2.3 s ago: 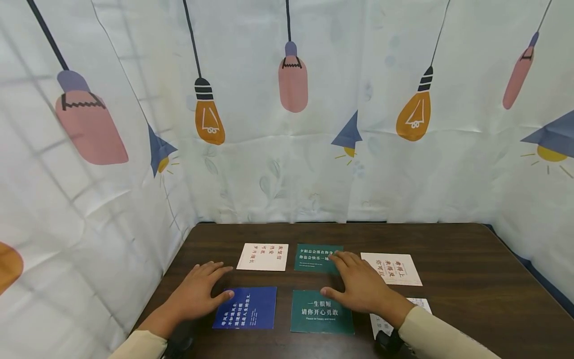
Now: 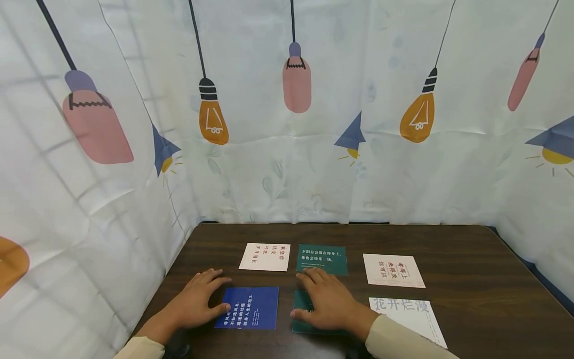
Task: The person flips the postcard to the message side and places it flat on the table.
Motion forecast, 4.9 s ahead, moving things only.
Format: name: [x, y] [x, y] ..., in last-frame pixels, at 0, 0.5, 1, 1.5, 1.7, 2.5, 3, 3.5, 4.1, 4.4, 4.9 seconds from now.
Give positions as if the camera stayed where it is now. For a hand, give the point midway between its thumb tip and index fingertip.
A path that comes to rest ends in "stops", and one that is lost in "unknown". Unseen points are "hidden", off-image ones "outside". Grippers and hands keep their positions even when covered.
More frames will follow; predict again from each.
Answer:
blue postcard with white back: [248, 308] [248, 308] [248, 308] [248, 308] [248, 308] [247, 309] [248, 305] [251, 300] [254, 296] [254, 293] [255, 289]

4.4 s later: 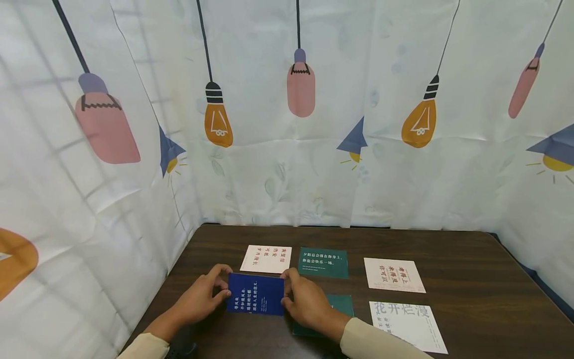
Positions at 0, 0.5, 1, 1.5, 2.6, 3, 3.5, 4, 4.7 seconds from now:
blue postcard with white back: [256, 294] [256, 291] [256, 290] [256, 288] [255, 294] [255, 297] [256, 300] [255, 304] [256, 307]
left hand: [220, 287] [218, 292] [218, 292] [220, 290] [218, 296] [218, 300] [220, 301] [220, 305] [221, 311]
right hand: [272, 292] [274, 297] [273, 299] [272, 299] [273, 301] [273, 304] [273, 306] [271, 309] [271, 317]

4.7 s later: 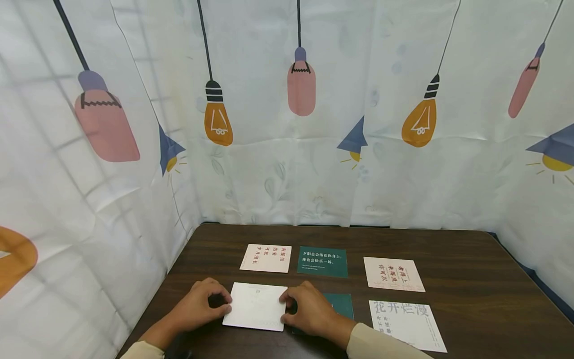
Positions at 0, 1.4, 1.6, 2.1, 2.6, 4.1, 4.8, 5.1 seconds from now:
left hand: [221, 310] [219, 313] [220, 310] [237, 303] [247, 300] [274, 305] [281, 308] [285, 309]
right hand: [271, 316] [270, 318] [271, 316] [284, 308] [295, 304] [317, 301] [326, 304] [329, 305]

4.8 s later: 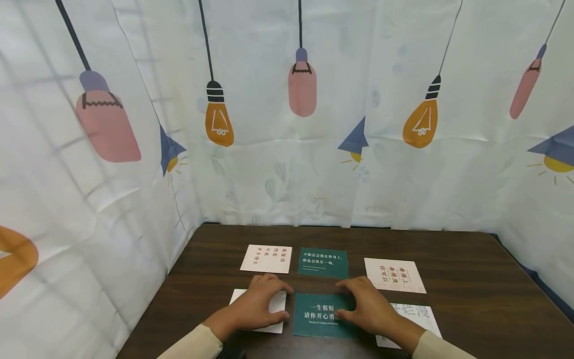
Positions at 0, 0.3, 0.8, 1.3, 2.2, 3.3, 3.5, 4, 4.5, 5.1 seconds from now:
teal postcard with white back: [325, 315] [325, 315] [325, 315] [325, 315] [323, 314] [324, 307] [324, 304] [325, 302] [325, 299] [325, 295]
left hand: [281, 309] [286, 310] [291, 312] [293, 312] [295, 310] [293, 300] [293, 298] [289, 303] [287, 304] [288, 298]
right hand: [326, 305] [330, 306] [333, 309] [336, 310] [334, 312] [335, 303] [336, 301] [338, 311] [340, 308] [341, 304]

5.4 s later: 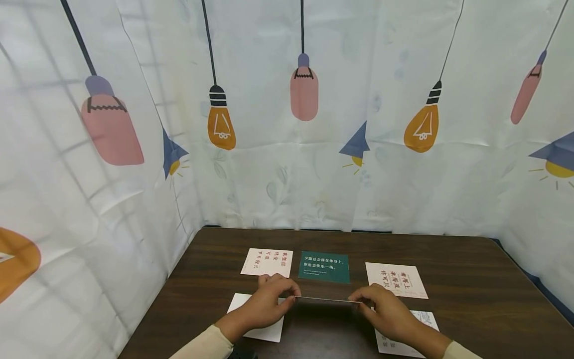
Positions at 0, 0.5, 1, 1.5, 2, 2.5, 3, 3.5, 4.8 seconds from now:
teal postcard with white back: [326, 300] [327, 300] [327, 303] [327, 306] [328, 310] [328, 314] [326, 319] stops
left hand: [289, 303] [287, 303] [287, 304] [292, 309] [295, 313] [295, 317] [294, 322] [293, 325] [313, 320]
right hand: [344, 307] [346, 307] [346, 307] [344, 313] [344, 316] [342, 322] [341, 327] [341, 330] [359, 323]

